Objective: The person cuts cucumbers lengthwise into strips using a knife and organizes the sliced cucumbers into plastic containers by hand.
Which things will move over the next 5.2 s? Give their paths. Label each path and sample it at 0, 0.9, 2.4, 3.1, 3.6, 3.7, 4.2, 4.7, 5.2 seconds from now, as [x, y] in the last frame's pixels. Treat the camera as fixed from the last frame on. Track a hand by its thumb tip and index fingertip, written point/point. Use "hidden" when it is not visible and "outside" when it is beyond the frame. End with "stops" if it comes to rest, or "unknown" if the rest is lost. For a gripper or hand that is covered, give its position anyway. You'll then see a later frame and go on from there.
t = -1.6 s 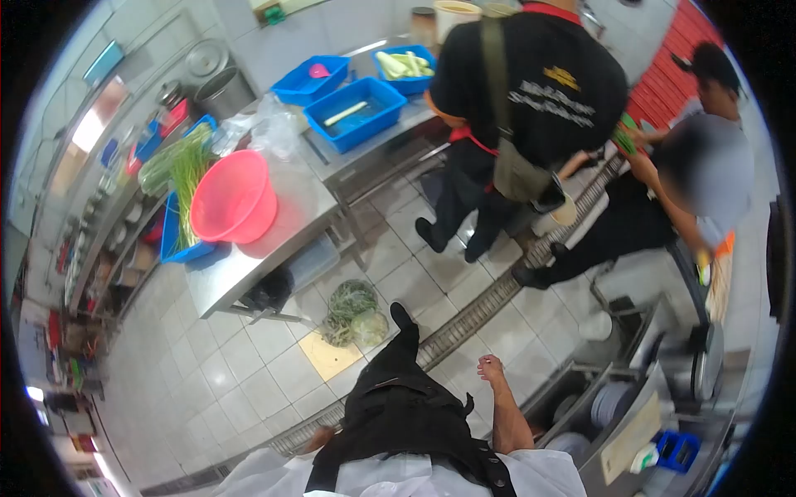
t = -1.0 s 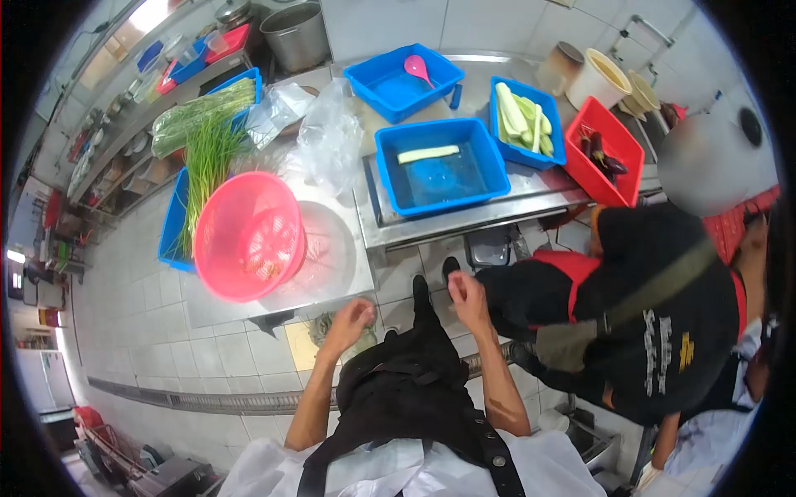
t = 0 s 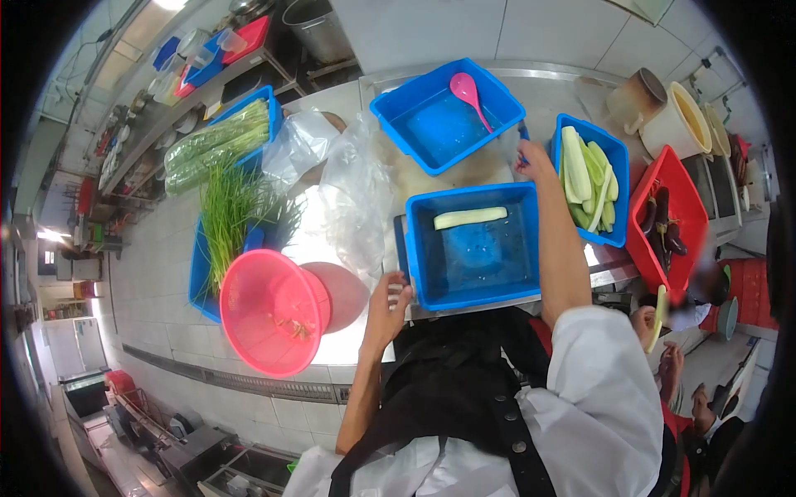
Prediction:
blue-handled knife: [522, 132] [425, 263] [378, 265] [584, 174] [609, 177] [611, 178] [445, 238] [392, 297] [392, 297]
clear plastic bag: [357, 193] [288, 148] [321, 160] stops
peeled cucumber half: [575, 164] [575, 164] [575, 164] [575, 164] [589, 167] [592, 165] [411, 238] [366, 245] [385, 254]
left hand: [407, 289]/[398, 276] [283, 194]/[260, 182] [385, 302]/[384, 297] [423, 271]/[413, 255] [426, 277]/[415, 261] [427, 276]/[417, 260] [379, 216]/[430, 215] [333, 231]/[367, 225] [347, 242]/[382, 234]
right hand: [516, 145]/[516, 151] [433, 285]/[442, 274] [426, 253]/[424, 248] [569, 180]/[587, 182] [588, 174]/[589, 181] [592, 176]/[587, 180] [433, 261]/[430, 265] [406, 317]/[412, 311] [408, 317]/[414, 311]

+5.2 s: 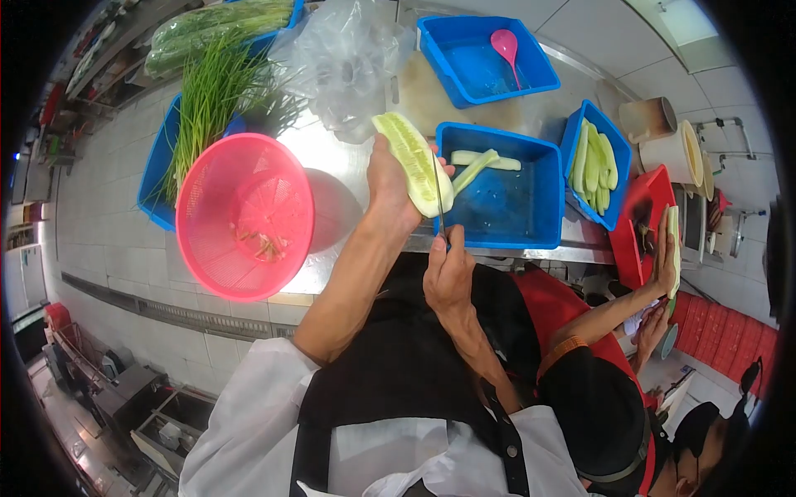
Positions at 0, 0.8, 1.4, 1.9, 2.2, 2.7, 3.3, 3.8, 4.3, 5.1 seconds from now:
blue-handled knife: [439, 205] [445, 221] [455, 211] [454, 201] [454, 186] [500, 175] [556, 165] [618, 197] [608, 182] [595, 163]
peeled cucumber half: [414, 164] [428, 189] [448, 201] [456, 213] [463, 214] [456, 191] [499, 183] [597, 191] [613, 195] [613, 195]
left hand: [380, 137]/[424, 138] [399, 143]/[442, 153] [408, 149]/[453, 163] [420, 146]/[448, 145] [430, 148]/[456, 145] [460, 158]/[461, 174] [512, 226]/[489, 196] [573, 217]/[562, 161] [456, 206]/[451, 176] [509, 181]/[502, 166]
right hand: [434, 237]/[439, 234] [438, 241]/[448, 225] [438, 231]/[444, 210] [433, 231]/[442, 211] [439, 231]/[450, 209] [457, 204]/[471, 193] [539, 168]/[522, 176] [601, 180]/[598, 183] [585, 164]/[588, 167] [573, 163]/[584, 172]

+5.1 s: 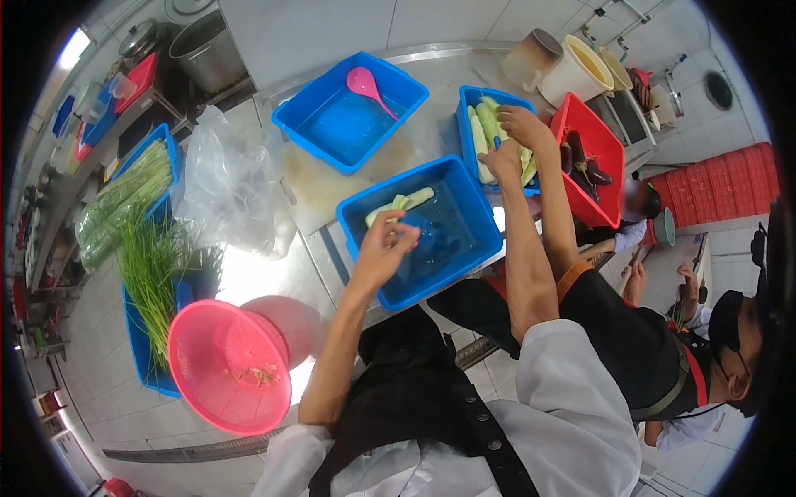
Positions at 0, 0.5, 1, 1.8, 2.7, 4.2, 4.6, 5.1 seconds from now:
blue-handled knife: [499, 143] [493, 154] [481, 166] [353, 290] [360, 288] [350, 284] [337, 275] [332, 271]
peeled cucumber half: [479, 139] [479, 139] [455, 156] [315, 252] [333, 271] [373, 289] [374, 289] [378, 296]
left hand: [415, 232]/[406, 216] [415, 261]/[409, 247] [376, 225]/[393, 221] [272, 249]/[312, 230] [269, 250]/[317, 240] [303, 254]/[324, 232] [307, 255]/[327, 233] [312, 257]/[334, 238]
right hand: [478, 158]/[493, 158] [482, 169]/[498, 162] [447, 183]/[472, 173] [364, 325]/[369, 317] [373, 321]/[366, 303] [356, 321]/[350, 295] [353, 318]/[349, 289] [348, 309]/[344, 278]

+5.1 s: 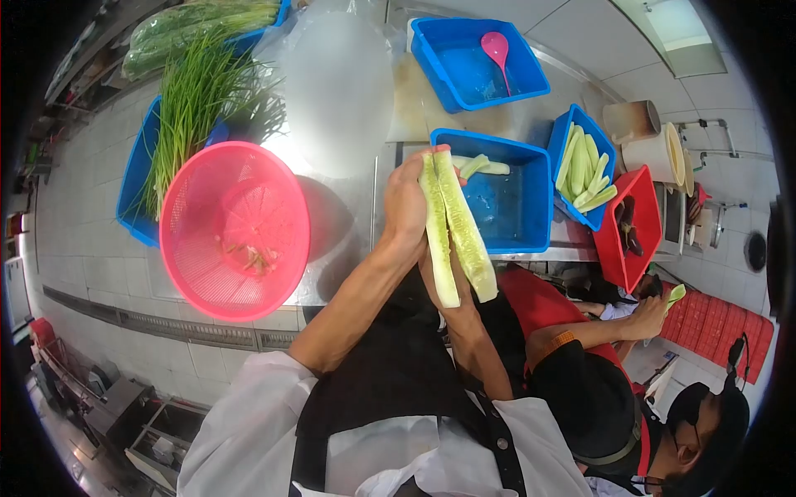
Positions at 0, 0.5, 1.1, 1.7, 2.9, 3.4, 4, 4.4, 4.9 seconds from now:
blue-handled knife: [438, 176] [476, 140] [577, 217] [519, 277] [570, 278] [554, 206] [443, 223] [446, 220] [451, 218]
peeled cucumber half: [455, 226] [467, 189] [534, 154] [584, 160] hidden hidden hidden hidden hidden
peeled cucumber half: hidden hidden hidden hidden [609, 132] [493, 157] [413, 152] [426, 169] [437, 185]
left hand: [419, 154]/[446, 150] [480, 217]/[448, 185] [560, 169]/[531, 143] [571, 172]/[574, 172] [618, 148]/[616, 135] [474, 86]/[515, 106] [372, 110]/[421, 105] [385, 123]/[434, 124] [394, 119]/[443, 131]
right hand: [431, 222]/[446, 190] [451, 170]/[459, 165] [557, 220]/[542, 224] [507, 288]/[500, 294] [556, 280]/[547, 282] [536, 204]/[528, 205] [438, 259]/[438, 253] [437, 250]/[440, 238] [442, 250]/[438, 227]

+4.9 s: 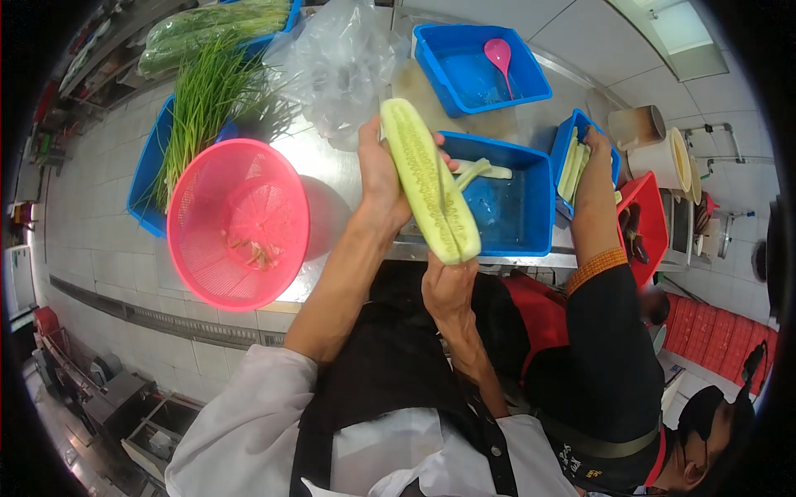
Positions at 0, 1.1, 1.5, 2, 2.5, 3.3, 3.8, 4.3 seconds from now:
blue-handled knife: [444, 214] [443, 191] [437, 181] [426, 147] [487, 196] [560, 268] [529, 307] [533, 292]
peeled cucumber half: [430, 181] [454, 228] [455, 235] [435, 213] [447, 200] [563, 172] [573, 175] [573, 175]
left hand: [387, 117]/[434, 128] [413, 138]/[441, 134] [416, 151]/[444, 146] [459, 199]/[432, 176] [454, 221]/[432, 186] [582, 168]/[571, 163] [577, 140]/[581, 135] [596, 137]/[597, 136]
right hand: [434, 245]/[430, 222] [429, 252]/[433, 239] [418, 244]/[432, 216] [429, 198]/[443, 193] [434, 180]/[444, 171] [563, 262]/[547, 266] [521, 309]/[506, 314] [528, 292]/[515, 295]

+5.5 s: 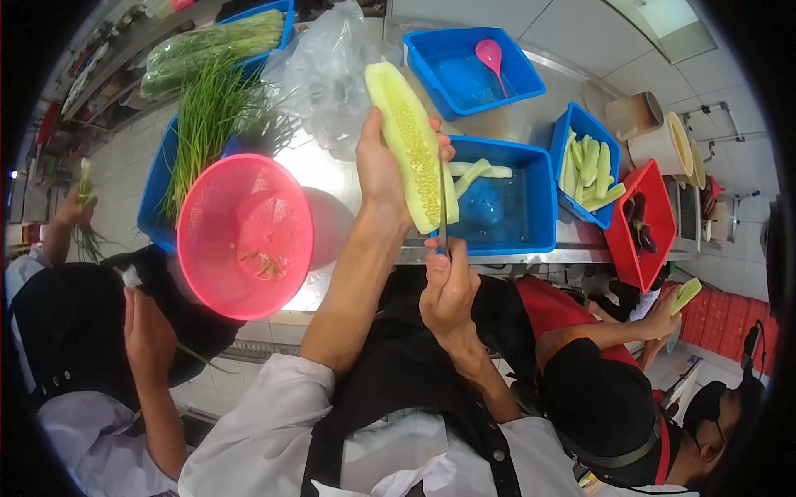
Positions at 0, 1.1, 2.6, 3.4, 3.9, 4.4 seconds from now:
blue-handled knife: [443, 221] [464, 190] [448, 181] [421, 175] [413, 171] [423, 138]
peeled cucumber half: [412, 148] [449, 170] [450, 211] [434, 232] [429, 239] [429, 204]
left hand: [379, 111]/[423, 108] [408, 127]/[463, 139] [396, 129]/[426, 124] [387, 151]/[411, 155] [390, 159]/[417, 158] [451, 214]/[422, 192]
right hand: [437, 252]/[434, 242] [444, 230]/[450, 205] [436, 244]/[437, 233] [401, 241]/[414, 211] [405, 223]/[420, 195] [428, 183]/[447, 176]

